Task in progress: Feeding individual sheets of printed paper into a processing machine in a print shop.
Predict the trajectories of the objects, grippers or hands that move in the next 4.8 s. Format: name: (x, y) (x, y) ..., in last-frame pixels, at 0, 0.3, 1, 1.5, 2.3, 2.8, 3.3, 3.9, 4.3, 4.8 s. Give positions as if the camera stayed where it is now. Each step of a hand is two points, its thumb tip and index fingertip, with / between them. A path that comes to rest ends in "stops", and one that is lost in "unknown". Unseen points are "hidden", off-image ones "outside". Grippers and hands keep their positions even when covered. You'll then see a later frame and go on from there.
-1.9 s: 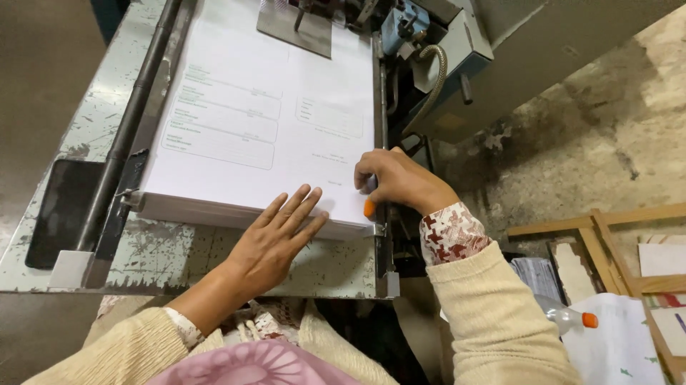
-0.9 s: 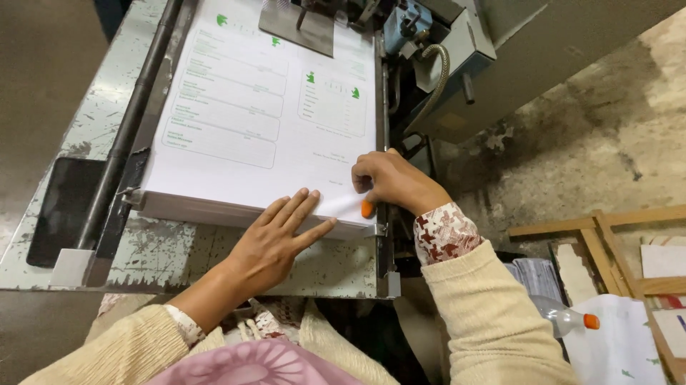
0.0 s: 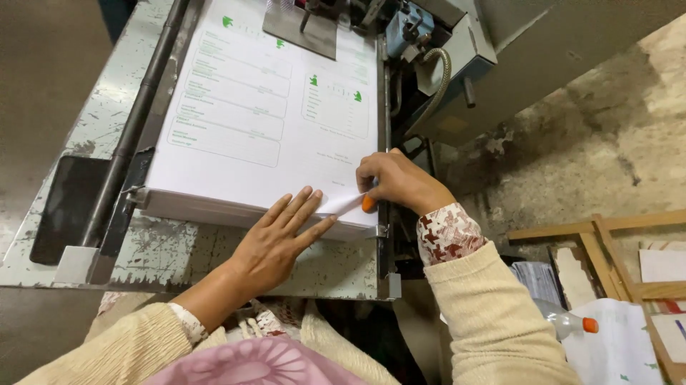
white paper sheet with green print: (273, 112) (272, 110) (282, 39) (271, 111) (281, 47) (272, 112) (271, 112) (272, 113) (282, 35) (275, 67)

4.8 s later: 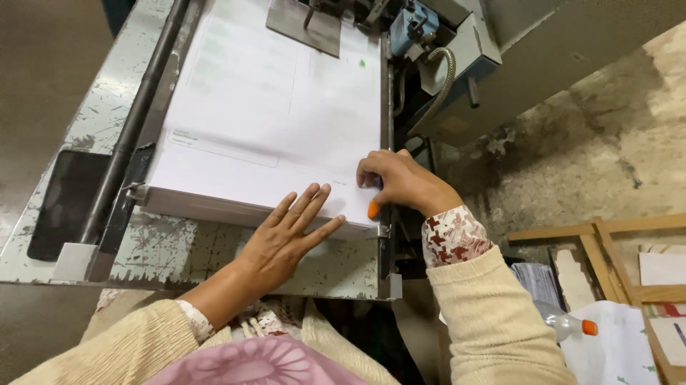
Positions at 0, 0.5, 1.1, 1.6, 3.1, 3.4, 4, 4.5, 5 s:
white paper sheet with green print: (281, 64) (276, 109) (275, 109) (276, 109) (280, 67) (276, 109) (276, 108) (275, 108) (282, 54)

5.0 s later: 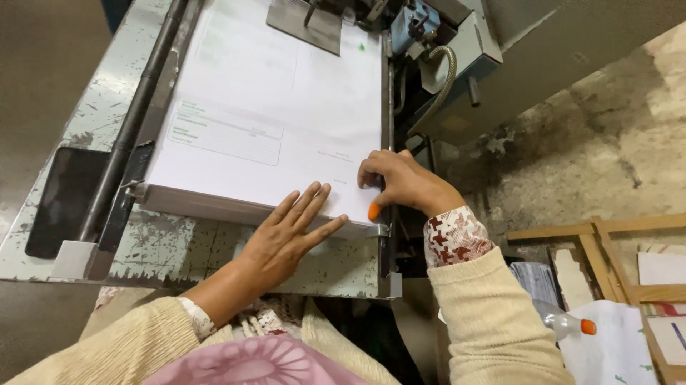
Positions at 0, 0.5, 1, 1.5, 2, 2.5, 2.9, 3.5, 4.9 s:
white paper sheet with green print: (283, 51) (277, 84) (274, 106) (276, 107) (277, 106) (275, 107) (278, 87) (275, 106) (276, 106)
right hand: (372, 216)/(367, 186) (368, 213)/(369, 185) (366, 204)/(370, 186) (367, 210)/(367, 185) (368, 220)/(367, 188) (369, 222)/(366, 188) (368, 216)/(369, 187) (365, 207)/(369, 188) (370, 220)/(368, 186)

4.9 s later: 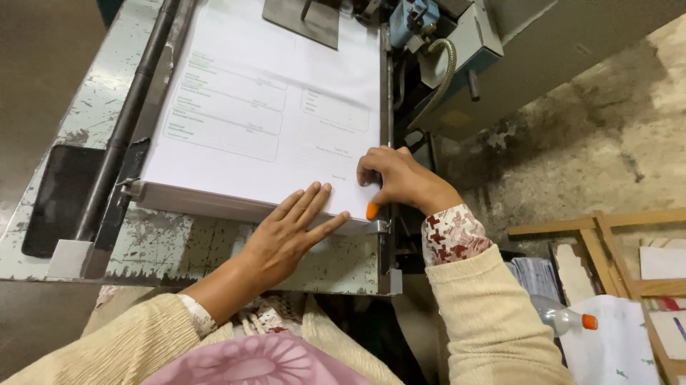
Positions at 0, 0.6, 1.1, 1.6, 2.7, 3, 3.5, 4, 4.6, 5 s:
white paper sheet with green print: (272, 103) (272, 103) (272, 103) (276, 104) (286, 98) stops
left hand: (299, 246)/(346, 213) (299, 245)/(346, 214) (297, 243)/(347, 214) (306, 243)/(352, 215) stops
right hand: (368, 217)/(367, 183) (369, 214)/(369, 185) (368, 194)/(371, 187) (372, 219)/(370, 184) (371, 217)/(370, 186) (369, 210)/(372, 184) (368, 208)/(371, 185) (370, 218)/(368, 185) (372, 220)/(369, 185) (370, 208)/(373, 185)

